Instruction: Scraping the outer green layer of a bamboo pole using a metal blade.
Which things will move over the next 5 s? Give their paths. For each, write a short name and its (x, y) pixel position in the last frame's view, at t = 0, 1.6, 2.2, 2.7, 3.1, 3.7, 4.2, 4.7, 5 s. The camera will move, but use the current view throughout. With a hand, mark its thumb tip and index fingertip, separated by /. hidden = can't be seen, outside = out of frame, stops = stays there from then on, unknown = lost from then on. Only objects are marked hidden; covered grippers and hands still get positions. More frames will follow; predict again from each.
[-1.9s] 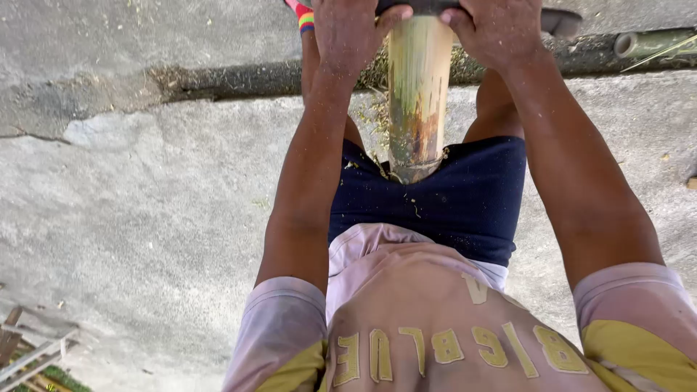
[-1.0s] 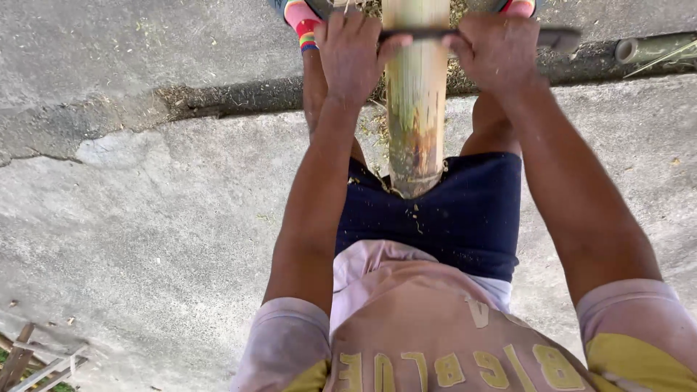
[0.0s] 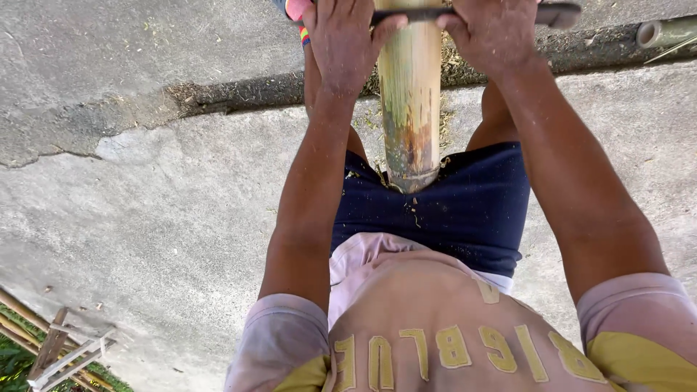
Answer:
long metal blade with dark handle: (423, 14) outside (414, 124) outside outside (422, 139) (416, 93) (409, 37) (411, 164)
left hand: (406, 18)/outside outside (402, 133)/(370, 127) (392, 27)/(356, 9) unknown
right hand: (435, 23)/(457, 8) outside (429, 129)/(450, 126) (429, 18)/(458, 12) outside (438, 145)/(462, 148) unknown

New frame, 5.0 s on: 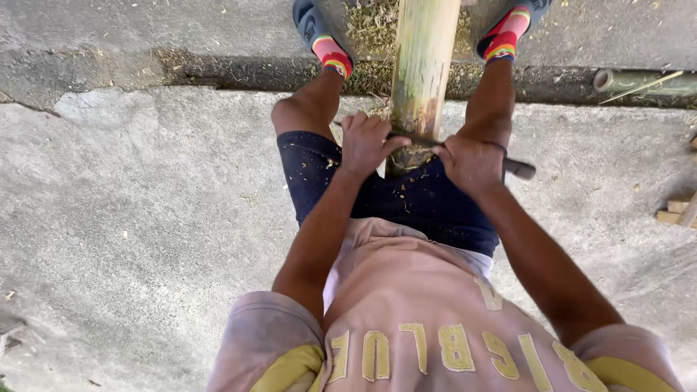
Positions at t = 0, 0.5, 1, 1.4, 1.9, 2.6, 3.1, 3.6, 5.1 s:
long metal blade with dark handle: (425, 142) (434, 32) (440, 17) (426, 126) (444, 7) (417, 113) (427, 54) (433, 22) (415, 123)
left hand: (410, 138)/(386, 128) (423, 32)/(394, 21) (422, 22)/(397, 14) (414, 129)/(389, 120) unknown
right hand: (436, 141)/(454, 149) (446, 43)/(472, 52) (459, 30)/(471, 34) (436, 135)/(453, 144) (445, 7)/(462, 8) (429, 123)/(448, 133) (437, 66)/(460, 75) (446, 37)/(463, 49) (425, 130)/(443, 140)

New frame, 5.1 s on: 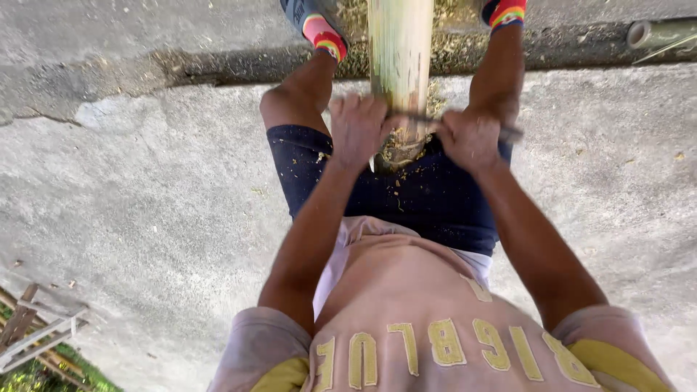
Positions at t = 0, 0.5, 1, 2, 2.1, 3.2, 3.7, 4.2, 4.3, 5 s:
long metal blade with dark handle: (418, 118) (424, 64) (437, 29) (463, 48) (480, 34) (465, 81) (452, 83) (450, 74) (453, 71) (386, 138)
left hand: (405, 116)/(382, 106) (411, 66)/(380, 50) (409, 67)/(383, 53) (440, 138)/(390, 110) (441, 134)/(380, 108) (410, 203)/(391, 197) (413, 252)/(388, 257) (413, 262)/(388, 271) (413, 263)/(391, 267) (416, 247)/(400, 238)
right hand: (431, 123)/(453, 131) (441, 70)/(464, 77) (449, 38)/(457, 39) (486, 110)/(503, 118) (498, 102)/(509, 109) (449, 124)/(455, 130) (445, 126)/(451, 130) (443, 109)/(442, 105) (445, 105)/(444, 102) (432, 159)/(430, 147)

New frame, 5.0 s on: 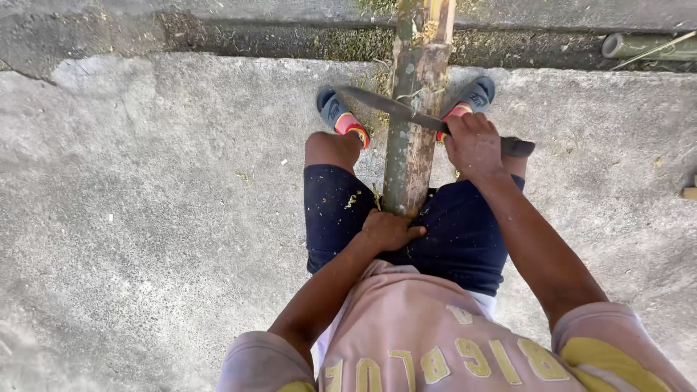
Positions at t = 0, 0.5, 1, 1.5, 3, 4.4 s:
long metal blade with dark handle: (403, 112) (410, 128) (417, 120) (413, 121) (417, 115) (422, 72)
left hand: (424, 233)/(404, 227) (368, 132)/(370, 106) (377, 108)/(362, 107) (367, 126)/(353, 124) (368, 113)/(356, 114) (369, 52)/(364, 49)
right hand: (449, 136)/(449, 123) (447, 155)/(457, 124) (465, 116)/(488, 123) (466, 120)/(476, 125) (465, 118)/(483, 125) (478, 76)/(487, 83)

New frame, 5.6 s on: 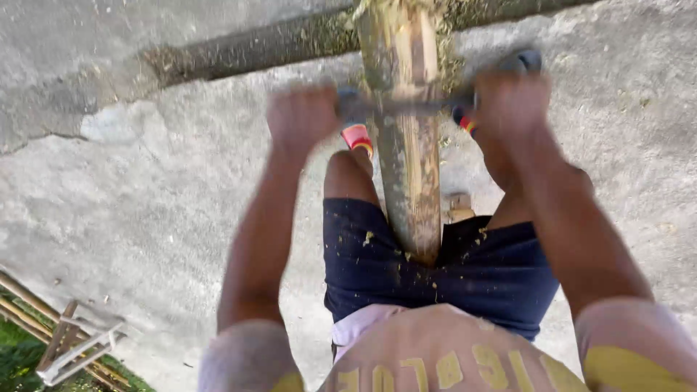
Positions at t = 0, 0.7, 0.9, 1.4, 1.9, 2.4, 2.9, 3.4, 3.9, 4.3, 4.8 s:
long metal blade with dark handle: (403, 107) (405, 95) (405, 84) (410, 192) (398, 92) (405, 101) (412, 111) (406, 108) (412, 173) (398, 49) (411, 170)
left hand: (338, 115)/(324, 113) (348, 110)/(329, 104) (337, 83)/(331, 74) (358, 190)/(345, 182) (330, 104)/(321, 95) (318, 15)/(306, 15) (355, 123)/(344, 125) (347, 114)/(338, 119) (353, 164)/(346, 167) (325, 62)/(320, 57) (358, 169)/(351, 169)
right hand: (466, 101)/(482, 101) (477, 107)/(487, 111) (465, 86)/(477, 92) (461, 180)/(464, 177) (467, 82)/(478, 87) (473, 8)/(490, 4) (483, 95)/(502, 98) (467, 93)/(496, 104) (477, 157)/(488, 158) (466, 35)/(491, 34) (481, 142)/(491, 140)

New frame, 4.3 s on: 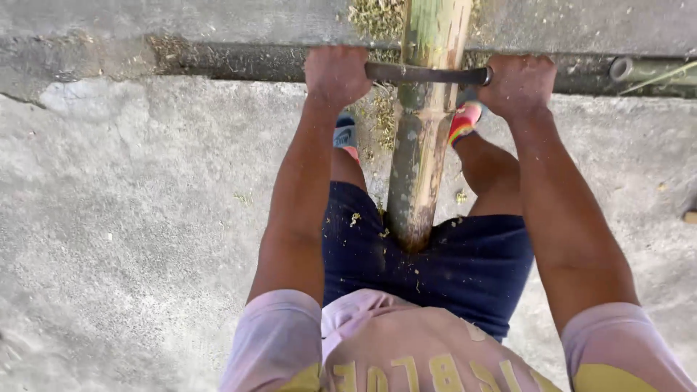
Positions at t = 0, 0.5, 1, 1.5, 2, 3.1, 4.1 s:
long metal blade with dark handle: (423, 75) (415, 180) (432, 175) (425, 178) (422, 174) (420, 71) (409, 160)
left hand: (360, 73)/(354, 68) (366, 174)/(359, 173) (391, 173)/(378, 181) (382, 172)/(374, 179) (387, 164)/(374, 178) (376, 137)/(372, 139) (360, 147)/(351, 152)
right hand: (477, 76)/(496, 78) (479, 163)/(488, 162) (503, 168)/(529, 176) (486, 184)/(513, 170) (499, 142)/(514, 149) (496, 77)/(508, 74) (475, 152)/(486, 158)

